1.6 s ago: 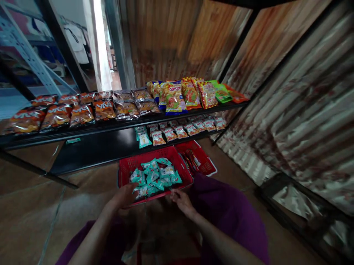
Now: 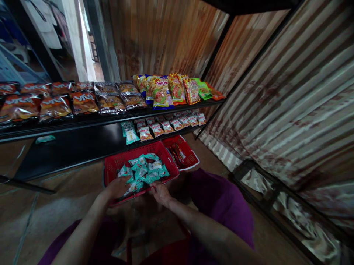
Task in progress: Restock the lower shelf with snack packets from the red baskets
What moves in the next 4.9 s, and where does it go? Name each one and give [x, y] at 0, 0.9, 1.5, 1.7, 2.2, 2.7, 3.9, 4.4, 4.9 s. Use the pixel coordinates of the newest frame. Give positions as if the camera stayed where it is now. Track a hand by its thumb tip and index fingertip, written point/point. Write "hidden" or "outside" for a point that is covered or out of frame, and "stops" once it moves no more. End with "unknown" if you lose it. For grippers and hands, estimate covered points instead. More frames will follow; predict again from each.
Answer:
left hand: [129, 183]/[131, 177] [132, 180]/[134, 175] [127, 186]/[129, 180] [129, 186]/[131, 180] [129, 189]/[131, 183] [127, 188]/[130, 181] [130, 184]/[132, 178] [126, 192]/[128, 190] [114, 194]/[117, 191]
right hand: [153, 189]/[148, 187] [152, 187]/[147, 188] [155, 177]/[150, 177] [155, 175]/[151, 174] [152, 179]/[147, 178] [152, 182]/[146, 180] [145, 183]/[140, 185] unknown

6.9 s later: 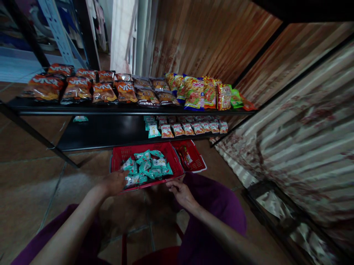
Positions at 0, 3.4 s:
right hand: [169, 187]/[166, 187] [147, 182]/[147, 188]

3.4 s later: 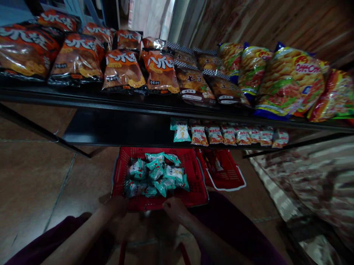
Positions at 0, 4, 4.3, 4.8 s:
teal and white snack packet: hidden [155, 176] [160, 170] [162, 183]
right hand: [166, 203]/[165, 211] [160, 163]/[159, 162] [169, 165]/[167, 162] [168, 195]/[164, 176]

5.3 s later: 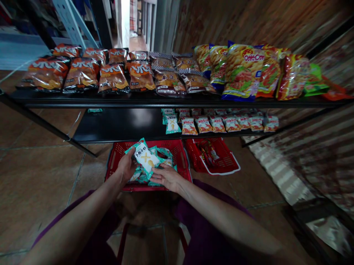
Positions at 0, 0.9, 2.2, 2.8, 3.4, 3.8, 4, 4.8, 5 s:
teal and white snack packet: [145, 158] [145, 157] [146, 154] [146, 153] [143, 149] [141, 150] [142, 150] [141, 154] [142, 159]
left hand: [136, 149]/[139, 149] [134, 147]/[132, 146] [133, 147]/[132, 147] [133, 149]/[130, 149] [133, 142]/[133, 143] [126, 144]/[127, 144] [128, 144]/[129, 144] [130, 143]/[130, 144] [136, 144]/[134, 146]
right hand: [150, 169]/[156, 165] [152, 164]/[155, 164] [155, 160]/[162, 162] [155, 160]/[162, 162] [158, 162]/[153, 162] [155, 156]/[156, 157] [151, 159]/[153, 161] [151, 161]/[153, 162] [158, 150]/[155, 150]

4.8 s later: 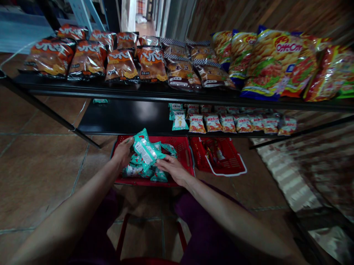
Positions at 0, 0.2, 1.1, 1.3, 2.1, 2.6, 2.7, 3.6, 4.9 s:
teal and white snack packet: [147, 150] [148, 156] [158, 150] [156, 149] [154, 149] [152, 150] [151, 150] [158, 146] [151, 150]
left hand: [136, 138]/[136, 139] [142, 139]/[140, 142] [158, 151]/[156, 150] [156, 151]/[153, 150] [153, 151]/[151, 148] [153, 152]/[152, 147] [153, 152]/[151, 147] [151, 148]/[149, 144] [138, 143]/[138, 143]
right hand: [157, 159]/[159, 159] [165, 147]/[162, 147] [162, 148]/[161, 148] [163, 146]/[161, 150] [158, 152]/[159, 149] [161, 152]/[161, 144] [162, 152]/[160, 144] [165, 147]/[163, 147] [154, 160]/[161, 159]

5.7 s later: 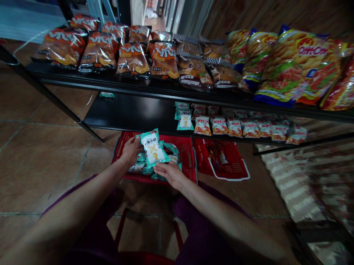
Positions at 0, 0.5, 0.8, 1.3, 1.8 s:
teal and white snack packet: [154, 149] [152, 147] [153, 152] [155, 158] [158, 154]
left hand: [143, 136]/[140, 140] [152, 145]/[148, 140] [155, 150]/[153, 143] [157, 161]/[153, 156] [161, 154]/[158, 152]
right hand: [155, 163]/[161, 163] [155, 163]/[156, 157] [162, 148]/[162, 146] [160, 148]/[162, 150] [163, 146]/[163, 149]

